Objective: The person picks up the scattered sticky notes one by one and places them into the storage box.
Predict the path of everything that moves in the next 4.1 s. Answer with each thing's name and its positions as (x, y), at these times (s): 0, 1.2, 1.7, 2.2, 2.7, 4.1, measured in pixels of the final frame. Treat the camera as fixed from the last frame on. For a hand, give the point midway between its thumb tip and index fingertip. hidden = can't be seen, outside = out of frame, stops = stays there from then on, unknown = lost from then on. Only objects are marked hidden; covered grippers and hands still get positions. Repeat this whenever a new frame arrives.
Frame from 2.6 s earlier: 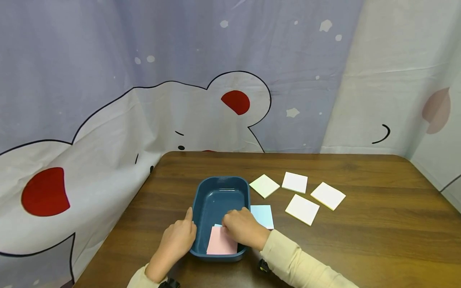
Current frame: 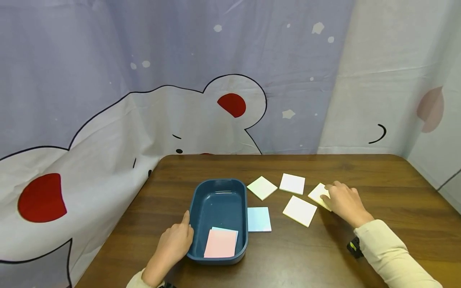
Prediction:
yellow sticky note pad: (323, 196) (325, 196) (325, 198) (326, 198) (326, 198) (275, 193)
right hand: (321, 192) (327, 198) (327, 201) (328, 195) (333, 191) (281, 181)

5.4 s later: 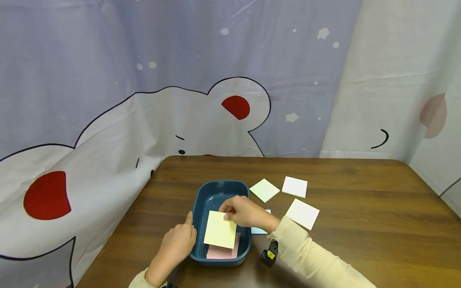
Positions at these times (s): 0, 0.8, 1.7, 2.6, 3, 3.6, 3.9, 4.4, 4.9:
yellow sticky note pad: (221, 230) (221, 243) stops
right hand: (223, 214) (221, 229) (228, 234) (226, 235) (227, 229) (239, 218) (253, 209) (281, 205) (301, 205)

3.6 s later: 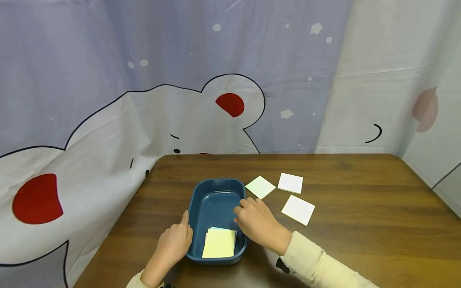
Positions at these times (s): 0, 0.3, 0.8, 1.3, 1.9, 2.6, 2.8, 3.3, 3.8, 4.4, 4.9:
right hand: (235, 216) (249, 207) (277, 202) (297, 201) (300, 204) (300, 211) (301, 213) (301, 213) (300, 211) (301, 204) (297, 200)

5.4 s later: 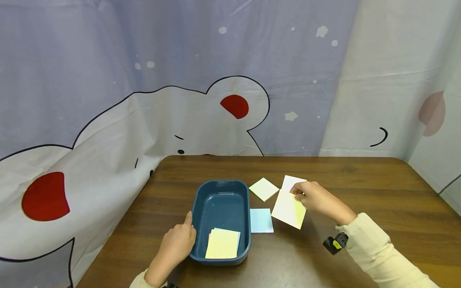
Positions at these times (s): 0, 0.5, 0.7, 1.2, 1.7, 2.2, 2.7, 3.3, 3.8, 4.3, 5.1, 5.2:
yellow sticky note pad: (290, 209) (271, 203) (261, 202) (238, 207) (226, 217) (222, 228) (221, 236) (221, 238) stops
right hand: (291, 196) (274, 187) (265, 187) (242, 193) (229, 201) (224, 212) (223, 220) (224, 224) (225, 225) (225, 225) (226, 209) (230, 204)

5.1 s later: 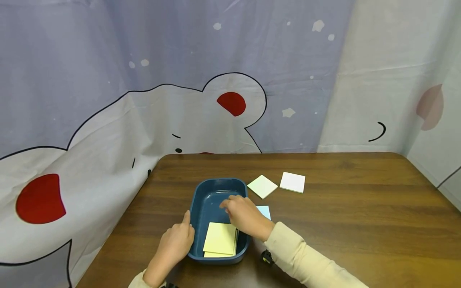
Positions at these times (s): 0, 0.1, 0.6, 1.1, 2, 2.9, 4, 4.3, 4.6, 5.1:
light blue sticky note pad: (264, 213) (264, 213) (264, 213) (264, 213) (260, 218) (261, 222) (262, 207) (263, 199) (261, 191) (241, 190)
right hand: (224, 208) (228, 202) (252, 197) (259, 207) (259, 214) (263, 211) (268, 194) (268, 186) (267, 178) (248, 178)

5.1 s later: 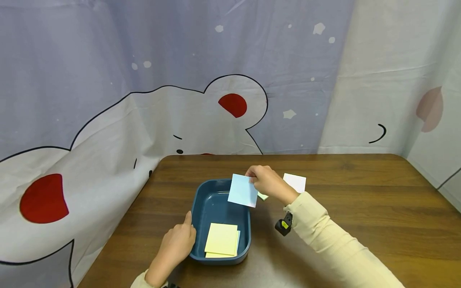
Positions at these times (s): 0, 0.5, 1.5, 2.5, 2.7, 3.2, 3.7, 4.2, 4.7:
light blue sticky note pad: (243, 190) (228, 197) (226, 209) stops
right hand: (249, 179) (233, 185) (228, 196) (231, 202) (230, 202) (228, 200) (231, 197) (248, 186) (272, 181)

